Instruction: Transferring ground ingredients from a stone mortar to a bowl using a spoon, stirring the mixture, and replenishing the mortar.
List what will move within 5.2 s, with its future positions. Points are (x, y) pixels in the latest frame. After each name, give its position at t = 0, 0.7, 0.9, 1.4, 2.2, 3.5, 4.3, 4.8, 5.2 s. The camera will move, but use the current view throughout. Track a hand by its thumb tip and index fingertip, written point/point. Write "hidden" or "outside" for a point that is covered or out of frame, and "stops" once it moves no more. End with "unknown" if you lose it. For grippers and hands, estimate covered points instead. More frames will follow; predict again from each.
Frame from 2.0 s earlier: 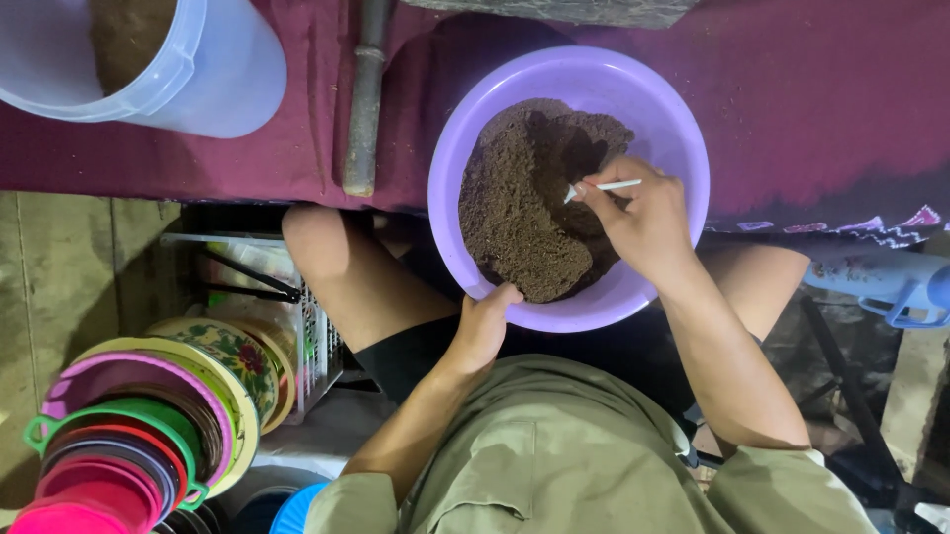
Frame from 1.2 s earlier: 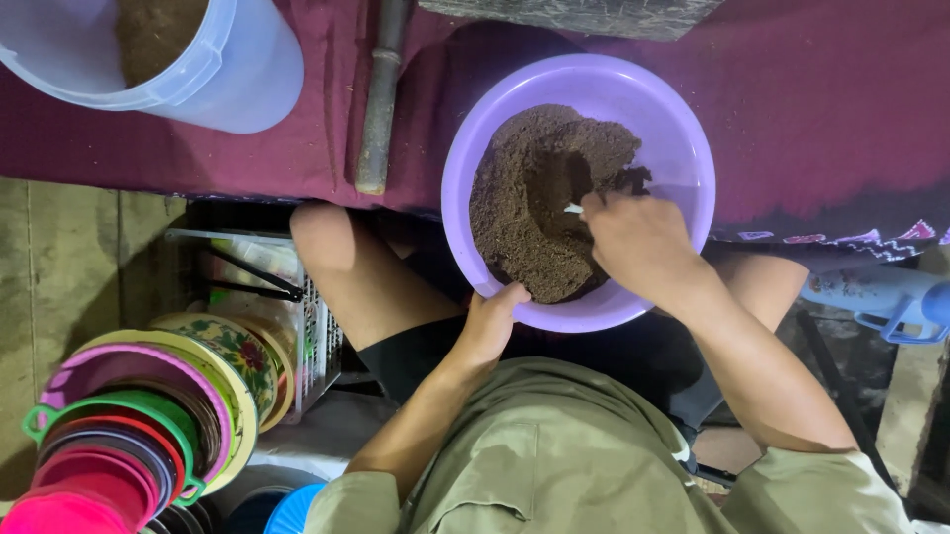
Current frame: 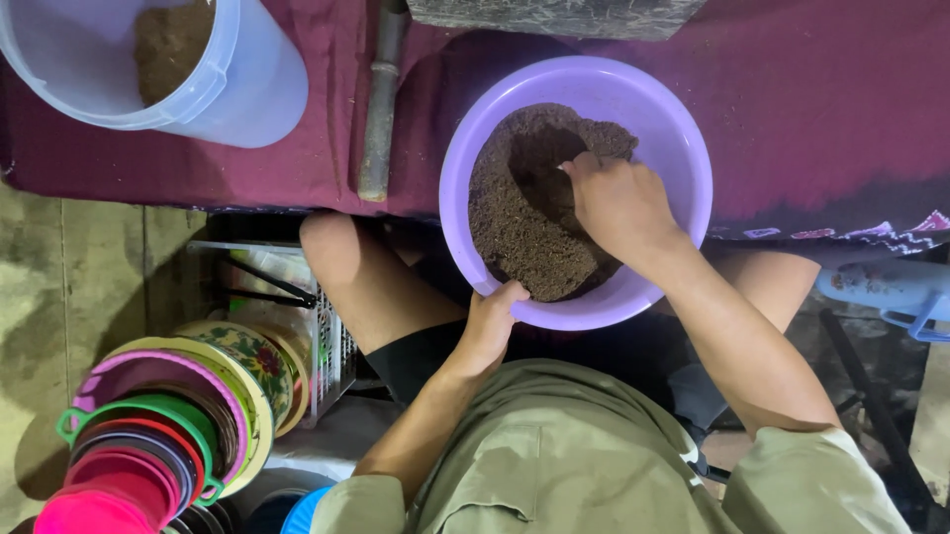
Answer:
white plastic spoon: (564, 168) (621, 201) (613, 225) (636, 180) hidden (581, 200) (632, 211) (629, 182) (666, 201)
left hand: (527, 293)/(514, 286) (526, 297)/(512, 287) (526, 297)/(511, 286) (524, 295)/(489, 306) (524, 296)/(495, 306) (526, 295)/(505, 284) (524, 297)/(499, 305) (521, 298)/(504, 288) (522, 298)/(502, 286)
right hand: (570, 169)/(592, 185) (645, 214)/(666, 237) (651, 240)/(663, 253) (675, 211)/(680, 195) (594, 156)/(546, 149) (614, 219)/(591, 206) (683, 246)/(654, 204) (673, 216)/(650, 184) (679, 207)/(689, 208)

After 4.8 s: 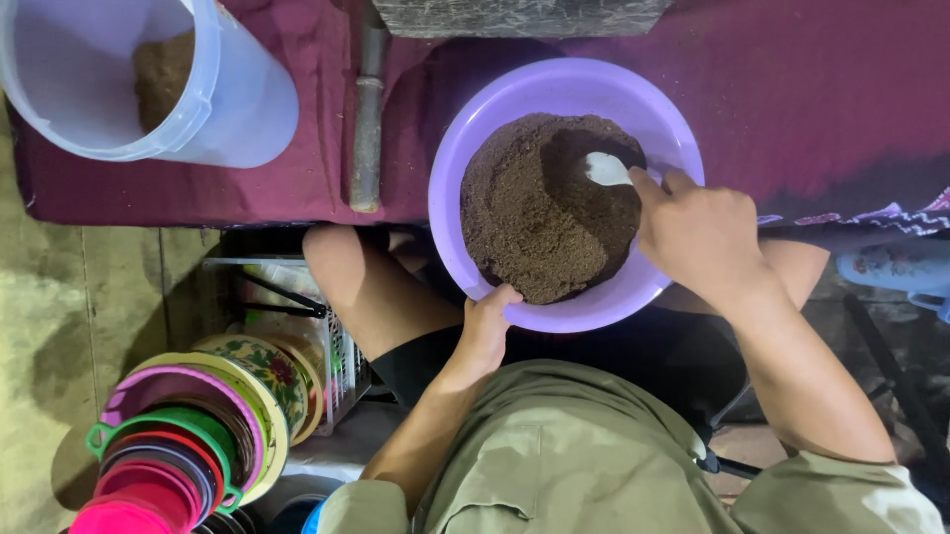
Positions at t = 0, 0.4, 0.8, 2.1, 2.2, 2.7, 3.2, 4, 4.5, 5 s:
purple plastic bowl: (566, 194) (563, 197) (562, 198) (562, 195) (562, 195) (568, 188) (584, 201) (607, 217) (604, 221) (602, 228)
white plastic spoon: (619, 175) (659, 191) (728, 164) (761, 112) stops
left hand: (519, 297)/(503, 288) (521, 297)/(501, 286) (514, 295)/(485, 305) (519, 280)/(498, 270) (516, 277)/(497, 267) (543, 270)/(516, 255) (509, 302)/(504, 276) (527, 313)/(512, 303) (526, 305)/(515, 299) (521, 324)/(517, 313)
right hand: (658, 207)/(634, 176) (664, 197)/(674, 199) (753, 184)/(760, 182) (632, 244)/(661, 205) (630, 249)/(656, 216) (627, 258)/(650, 219) (632, 296)/(661, 249) (645, 319)/(673, 283) (647, 323)/(673, 280) (650, 331)/(677, 291)

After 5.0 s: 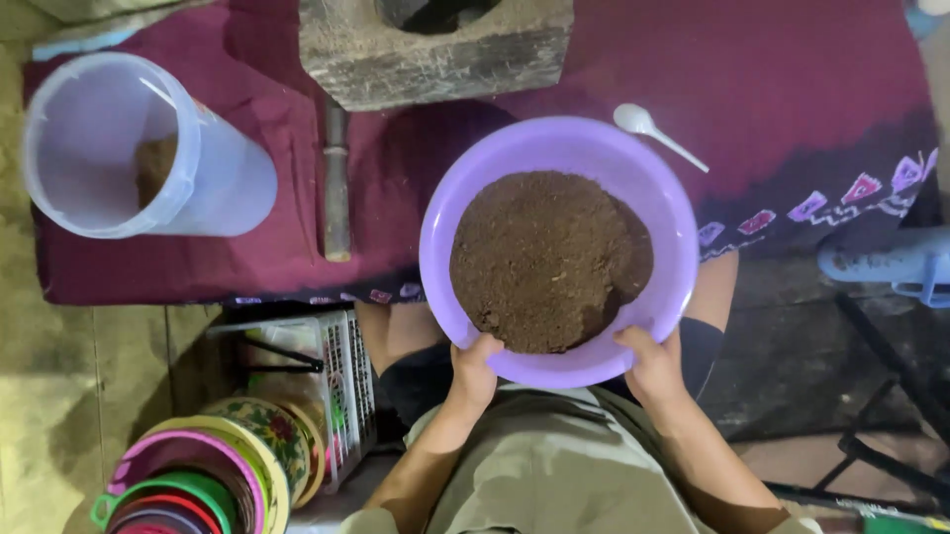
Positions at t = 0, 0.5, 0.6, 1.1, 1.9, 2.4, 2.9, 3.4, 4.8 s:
purple plastic bowl: (558, 252) (560, 246) (574, 242) (573, 243) (572, 221) (575, 218) (553, 206) (538, 189) (530, 189)
white plastic spoon: (658, 135) (658, 135) (658, 135) (658, 135) (658, 135) (658, 135) (658, 135) (658, 135) (597, 168)
left hand: (498, 352)/(493, 342) (497, 357)/(490, 341) (497, 367)/(491, 353) (500, 367)/(486, 352) (498, 324)/(486, 306) (495, 324)/(480, 316) (482, 287)/(472, 266) (455, 240)/(433, 207) (422, 244)/(410, 212)
right hand: (617, 343)/(635, 302) (612, 341)/(633, 297) (627, 358)/(654, 317) (618, 359)/(650, 315) (611, 324)/(638, 281) (613, 333)/(644, 292) (596, 293)/(630, 254) (592, 286)/(628, 249) (644, 197)/(619, 190)

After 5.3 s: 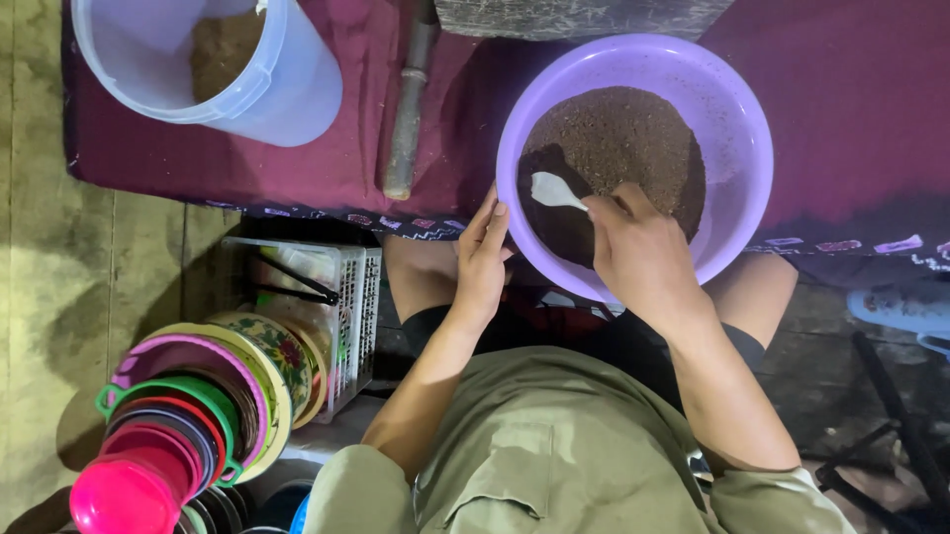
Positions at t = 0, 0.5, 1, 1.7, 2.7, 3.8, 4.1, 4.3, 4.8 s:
white plastic spoon: (570, 197) (575, 181) (647, 147) outside (725, 202) (687, 231) (677, 236) (667, 243) (688, 241)
left hand: (502, 206)/(500, 178) (503, 206)/(501, 178) (501, 208)/(498, 185) (508, 210)/(519, 188) (513, 112)/(519, 84) (508, 115)/(524, 112) stops
right hand: (597, 216)/(587, 207) (612, 187)/(597, 186) (691, 164)/(670, 157) outside (737, 215)/(754, 212) (709, 258)/(705, 252) (696, 263)/(692, 259) (682, 267)/(680, 265) (711, 264)/(710, 258)

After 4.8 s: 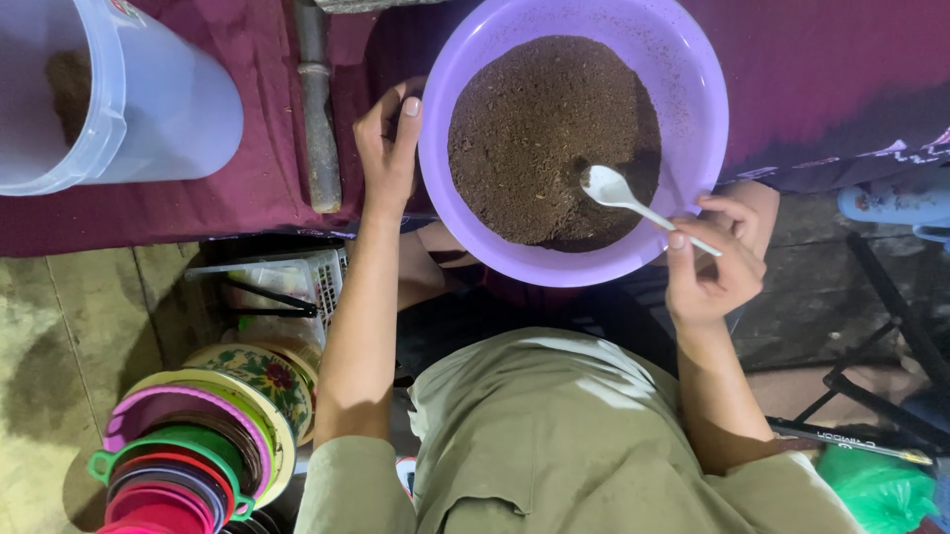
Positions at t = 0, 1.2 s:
right hand: (673, 231)/(673, 222) (663, 197)/(654, 200)

